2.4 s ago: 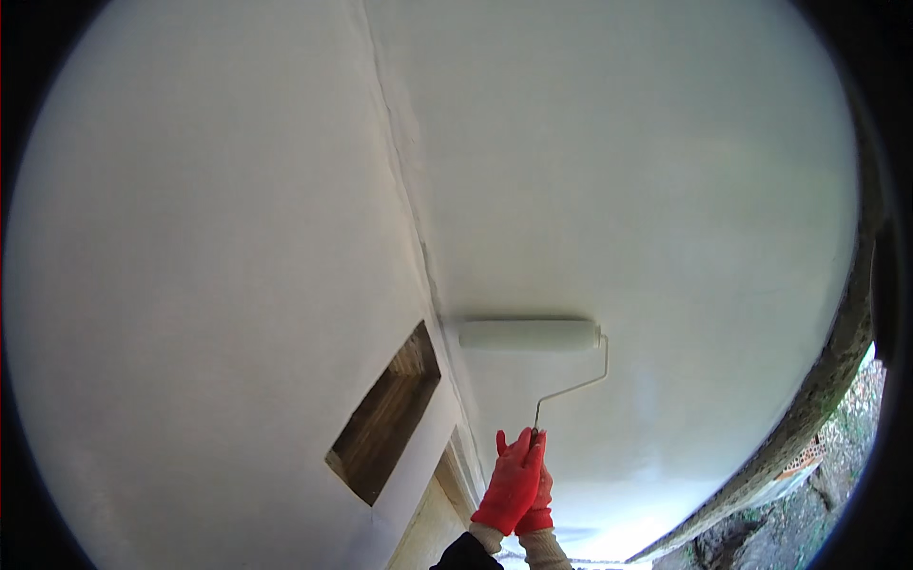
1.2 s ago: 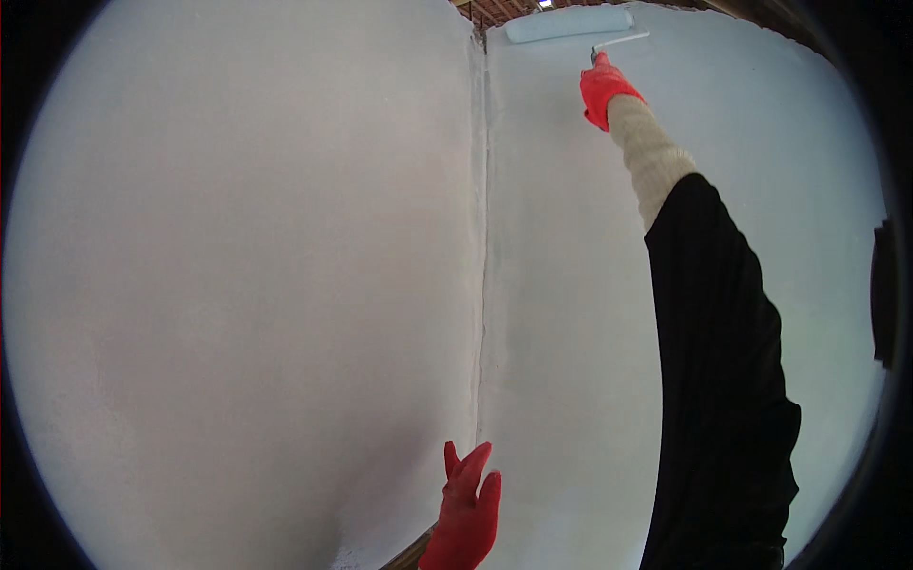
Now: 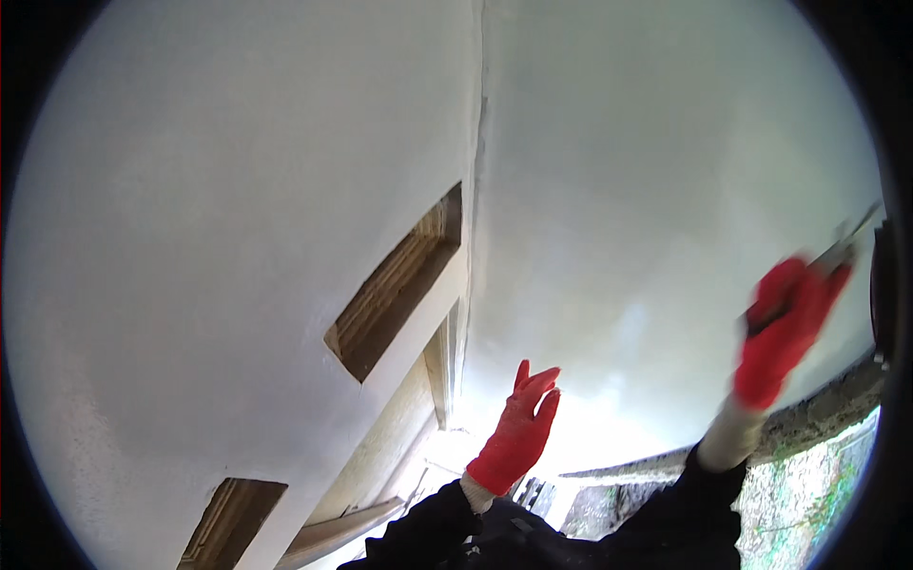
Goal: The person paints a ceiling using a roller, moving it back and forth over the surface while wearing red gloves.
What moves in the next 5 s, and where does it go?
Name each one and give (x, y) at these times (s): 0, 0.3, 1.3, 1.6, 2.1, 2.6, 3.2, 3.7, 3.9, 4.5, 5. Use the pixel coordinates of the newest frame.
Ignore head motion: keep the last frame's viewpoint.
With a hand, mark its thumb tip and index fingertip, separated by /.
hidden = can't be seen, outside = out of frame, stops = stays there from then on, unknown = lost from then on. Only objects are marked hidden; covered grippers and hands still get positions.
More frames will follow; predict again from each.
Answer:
paint roller: (860, 225) (573, 337) (503, 358) (507, 345) (526, 266) outside hidden hidden hidden (579, 393) (522, 454)
left hand: (555, 397)/(557, 378) (506, 458)/(507, 446) (464, 463)/(459, 453) (473, 452)/(469, 439) (493, 441)/(487, 425) (534, 352)/(519, 319) (517, 255)/(498, 204) (503, 283)/(489, 241) (551, 325)/(547, 282) (625, 465)/(634, 455) (559, 489)/(564, 488)
right hand: (804, 268)/(828, 243) (544, 458)/(567, 435) (468, 428)/(487, 417) (470, 420)/(487, 408) (490, 370)/(510, 351) (566, 108)/(597, 74) unknown

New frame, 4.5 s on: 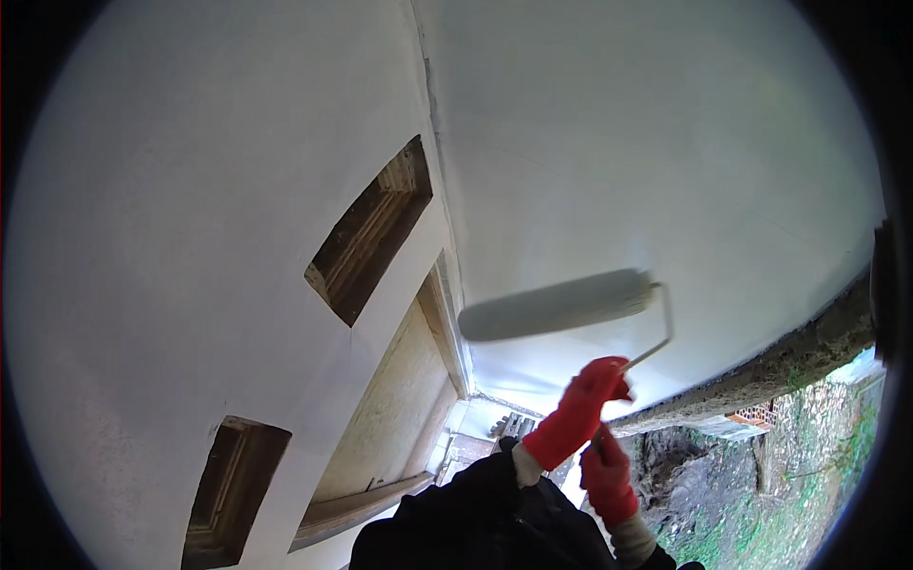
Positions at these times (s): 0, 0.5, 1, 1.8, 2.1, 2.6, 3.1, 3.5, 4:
paint roller: (556, 306) (514, 380) (577, 378) (666, 403) (665, 396) (662, 381) (702, 358) (754, 321) (831, 252)
left hand: (614, 372)/(623, 363) (558, 413)/(564, 413) (575, 415)/(585, 428) (639, 425)/(640, 432) (638, 414)/(639, 420) (642, 400)/(643, 404) (682, 384)/(683, 389) (731, 351)/(734, 358) (809, 286)/(810, 290)
right hand: (585, 453)/(594, 421) (548, 510)/(548, 502) (551, 505)/(542, 495) (637, 478)/(643, 471) (636, 461)/(644, 454) (635, 442)/(642, 434) (660, 432)/(673, 422) (699, 406)/(716, 394) (777, 354)/(791, 340)

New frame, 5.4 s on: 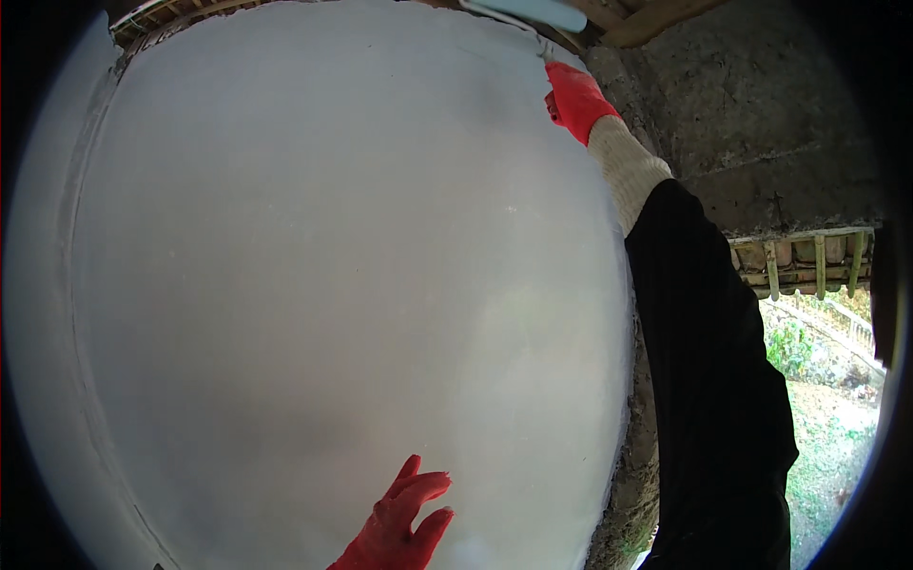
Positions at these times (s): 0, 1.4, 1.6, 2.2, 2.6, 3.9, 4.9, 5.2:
paint roller: (531, 10) outside outside outside outside (499, 39) (582, 482) outside
left hand: (442, 513)/(445, 487) outside outside outside outside (443, 516)/(453, 494) outside outside
right hand: (550, 59)/(545, 78) outside outside outside outside (543, 78)/(551, 100) outside outside

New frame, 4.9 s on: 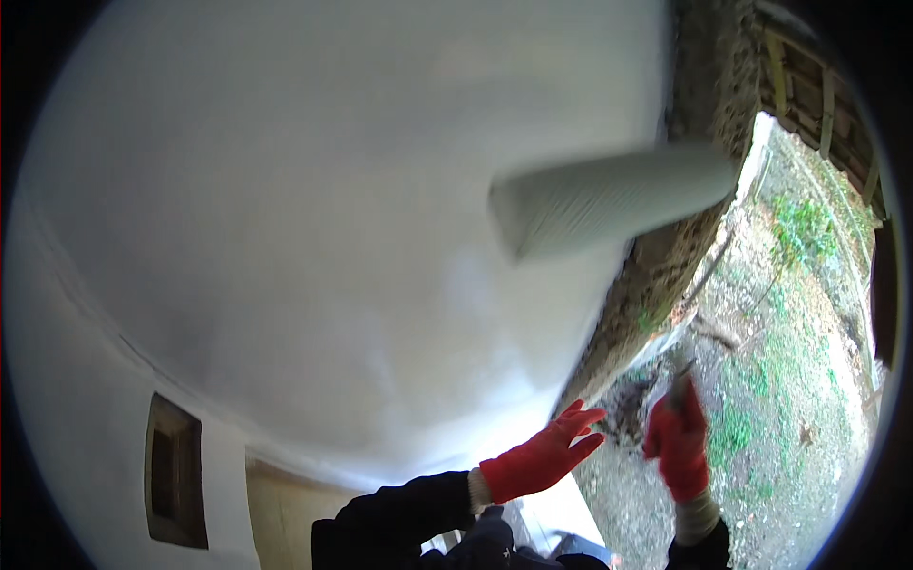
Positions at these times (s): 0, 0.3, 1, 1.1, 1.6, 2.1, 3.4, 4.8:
paint roller: (611, 199) (523, 415) (481, 417) (480, 413) (487, 338) (464, 79) hidden (572, 525)
left hand: (595, 443)/(599, 417) (542, 505)/(542, 488) (509, 479)/(500, 473) (512, 478)/(502, 472) (526, 419)/(519, 406) (554, 241)/(540, 211) (405, 123)/(407, 72) (576, 462)/(579, 463)
right hand: (666, 413)/(679, 367) (561, 499)/(567, 480) (508, 478)/(514, 466) (509, 477)/(514, 464) (525, 437)/(533, 413) (547, 266)/(562, 222) unknown

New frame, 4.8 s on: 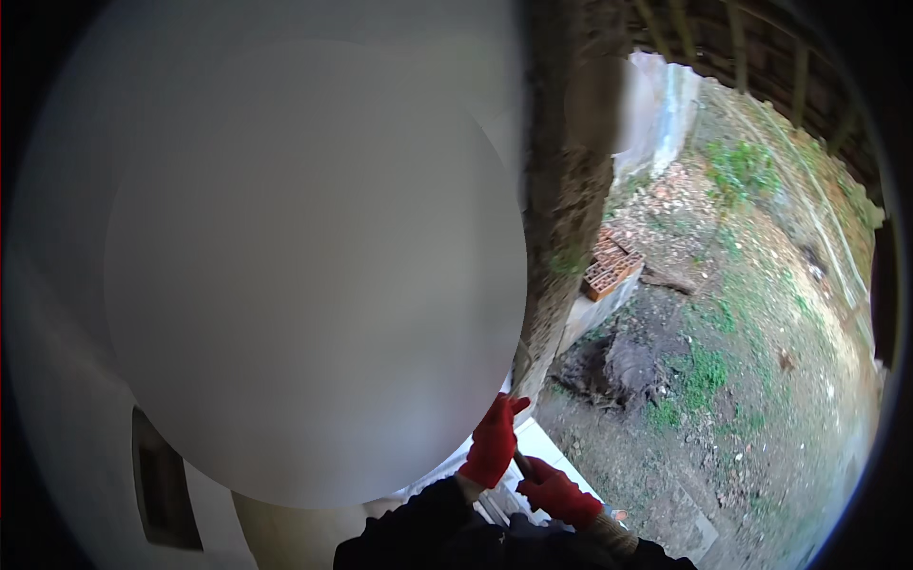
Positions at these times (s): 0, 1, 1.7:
paint roller: (522, 465) (466, 426) (491, 400)
left hand: (506, 400)/(510, 401) (508, 438)/(515, 442) (470, 429)/(497, 431)
right hand: (517, 485)/(514, 462) (527, 504)/(523, 500) (535, 487)/(536, 469)

